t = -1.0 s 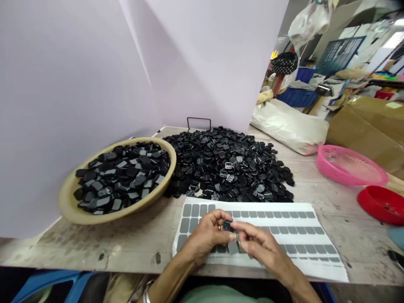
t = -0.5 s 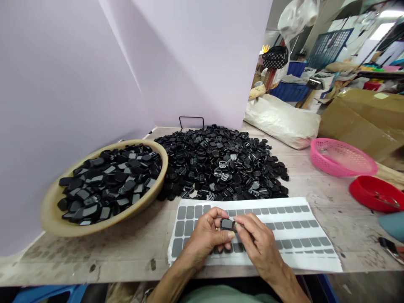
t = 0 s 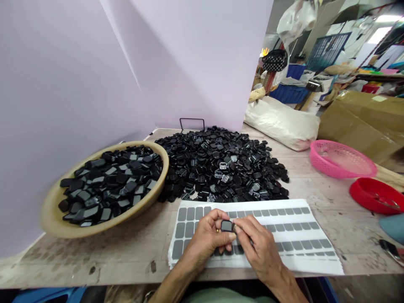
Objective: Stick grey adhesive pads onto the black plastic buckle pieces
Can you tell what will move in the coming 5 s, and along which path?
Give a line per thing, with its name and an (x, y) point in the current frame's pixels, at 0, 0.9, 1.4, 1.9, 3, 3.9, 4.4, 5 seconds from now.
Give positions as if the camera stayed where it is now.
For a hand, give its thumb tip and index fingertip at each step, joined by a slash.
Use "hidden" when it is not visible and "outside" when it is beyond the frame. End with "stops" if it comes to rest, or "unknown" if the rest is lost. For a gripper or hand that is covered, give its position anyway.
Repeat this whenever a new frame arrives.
black plastic buckle piece: (227, 226) (205, 243) hidden hidden hidden hidden hidden hidden
grey adhesive pad: hidden (218, 247) (218, 247) (225, 232) (236, 226) (231, 254) (230, 227) (230, 227)
small thin metal pick tool: (235, 225) (233, 230) (232, 229) (231, 228) (241, 223) (237, 251) (239, 226) (238, 226)
left hand: (239, 236)/(227, 221) (207, 242)/(212, 244) (210, 269)/(219, 279) (195, 243)/(203, 239) (204, 183)/(205, 195) (237, 245)/(234, 224) (238, 240)/(232, 222) (240, 239)/(233, 222)
right hand: (240, 229)/(231, 225) (240, 230)/(236, 235) (231, 242)/(228, 247) (232, 229)/(234, 238) (245, 225)/(240, 224) (240, 244)/(228, 227) (245, 229)/(235, 225) (245, 230)/(235, 226)

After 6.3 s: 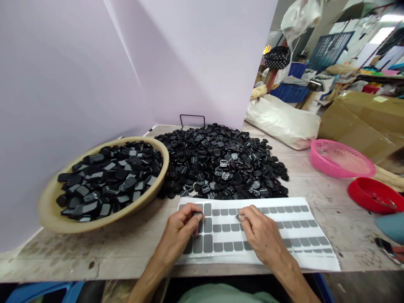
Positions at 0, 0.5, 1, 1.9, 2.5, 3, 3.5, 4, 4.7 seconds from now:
black plastic buckle piece: hidden hidden hidden hidden (209, 187) (226, 221) (222, 217) (227, 219) (227, 221)
grey adhesive pad: (208, 209) (208, 209) (208, 209) (234, 214) (234, 217) (230, 248) (232, 215) (228, 217) (226, 220)
small thin metal pick tool: (239, 217) hidden hidden (239, 215) (240, 217) (235, 245) (239, 214) (235, 217) (234, 221)
left hand: (202, 214)/(203, 214) (207, 232)/(210, 236) (202, 233)/(211, 236) (204, 185)/(205, 183) (211, 187)/(209, 188) (229, 228)/(231, 215) (233, 225)/(223, 213) (235, 228)/(226, 214) (236, 226)/(228, 217)
right hand: (246, 217)/(241, 219) (222, 205)/(220, 210) (215, 205)/(214, 209) (242, 216)/(241, 222) (244, 221)/(235, 216) (238, 243)/(224, 223) (243, 219)/(236, 210) (240, 221)/(232, 216) (238, 225)/(229, 224)

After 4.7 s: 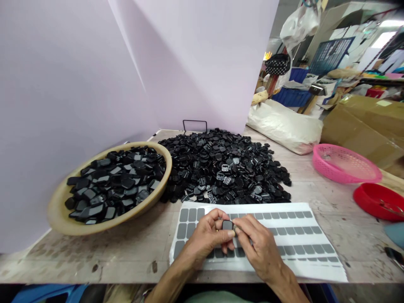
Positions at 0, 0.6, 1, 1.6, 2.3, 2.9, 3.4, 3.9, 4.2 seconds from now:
black plastic buckle piece: (228, 226) (202, 239) hidden hidden hidden hidden hidden hidden hidden
grey adhesive pad: (209, 229) (209, 229) (209, 229) (217, 217) (234, 221) (229, 253) (237, 227) (232, 225) (231, 225)
small thin metal pick tool: (235, 226) (227, 225) (225, 221) (223, 215) (239, 221) (234, 249) (244, 227) (240, 226) (239, 226)
left hand: (237, 231)/(229, 222) (205, 240)/(209, 244) (207, 246)/(211, 255) (187, 225)/(194, 224) (205, 184)/(207, 182) (229, 249)/(230, 226) (237, 240)/(233, 223) stops
right hand: (239, 230)/(230, 229) (234, 227)/(230, 230) (221, 229)/(217, 232) (224, 216)/(226, 223) (240, 222)/(238, 223) (237, 249)/(225, 231) (249, 228)/(240, 219) (245, 229)/(236, 226) (243, 229)/(234, 227)

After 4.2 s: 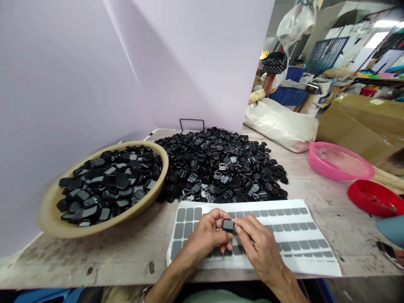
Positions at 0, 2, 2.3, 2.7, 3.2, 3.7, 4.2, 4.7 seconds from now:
black plastic buckle piece: hidden hidden hidden hidden hidden (219, 215) (224, 233) (227, 225)
grey adhesive pad: hidden hidden (214, 233) (227, 228) (234, 229) (222, 252) (221, 260) (227, 223)
small thin metal pick tool: (236, 225) hidden (221, 228) (233, 226) (239, 226) (228, 249) (227, 255) (236, 222)
left hand: (235, 237)/(230, 220) (197, 269)/(203, 280) (182, 243)/(189, 238) (154, 173)/(153, 164) (195, 182)/(197, 178) (221, 217)/(222, 207) (230, 239)/(228, 220) (235, 235)/(229, 218)
right hand: (240, 228)/(231, 226) (217, 242)/(215, 245) (223, 229)/(225, 238) (235, 226)/(234, 234) (242, 227)/(239, 232) (231, 242)/(223, 222) (232, 251)/(221, 227) (241, 225)/(233, 219)

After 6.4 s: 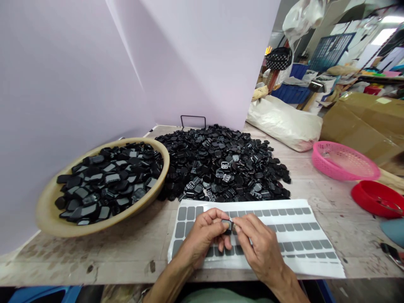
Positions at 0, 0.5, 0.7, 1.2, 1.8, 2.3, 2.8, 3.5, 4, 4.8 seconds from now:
black plastic buckle piece: (227, 226) (188, 208) (196, 224) hidden hidden hidden hidden hidden hidden hidden
black plastic buckle piece: hidden hidden hidden hidden hidden hidden hidden (216, 222) (224, 225) (225, 225)
grey adhesive pad: (227, 225) (188, 208) hidden hidden hidden hidden hidden hidden hidden hidden
grey adhesive pad: (199, 212) (199, 212) (199, 212) (199, 212) (203, 202) (233, 214) (237, 222) (225, 242) (227, 223) (225, 223)
small thin metal pick tool: (234, 224) (240, 214) (224, 215) (217, 209) (209, 202) (238, 215) (242, 221) (231, 237) (236, 222) (232, 222)
left hand: (231, 223)/(229, 221) (193, 208)/(193, 209) (198, 224)/(203, 227) (195, 231)/(202, 235) (193, 224)/(199, 227) (185, 178)/(188, 171) (198, 185)/(201, 184) (225, 231)/(222, 216) (229, 236)/(230, 218) (228, 237)/(229, 218)
right hand: (241, 228)/(231, 222) (244, 216)/(238, 215) (229, 213)/(226, 218) (211, 211)/(208, 213) (212, 202)/(213, 208) (240, 216)/(239, 221) (245, 222)/(241, 219) (232, 239)/(222, 225) (240, 226)/(231, 220) (238, 226)/(230, 222)

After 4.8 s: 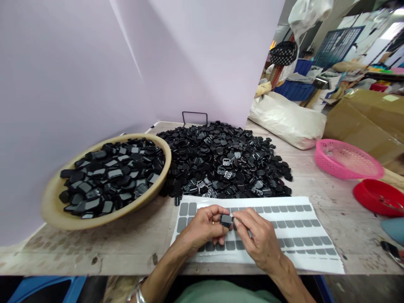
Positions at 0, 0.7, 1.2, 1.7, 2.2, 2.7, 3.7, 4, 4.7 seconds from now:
small thin metal pick tool: (234, 218) (232, 218) (231, 218) (231, 217) (231, 217) (231, 217) (232, 217) (231, 217) (232, 210)
left hand: (229, 232)/(231, 214) (229, 230)/(229, 214) (229, 230)/(227, 214) (229, 229)/(228, 214) (229, 229)/(228, 214) (228, 230)/(229, 215) (229, 219)/(229, 216) (229, 219)/(229, 215) unknown
right hand: (240, 222)/(231, 218) (238, 222)/(230, 221) (236, 221)/(227, 218) (236, 220)/(228, 217) (237, 221)/(228, 221) (237, 221)/(229, 220) (238, 220)/(230, 222) (237, 221)/(230, 222) (239, 211)/(232, 210)

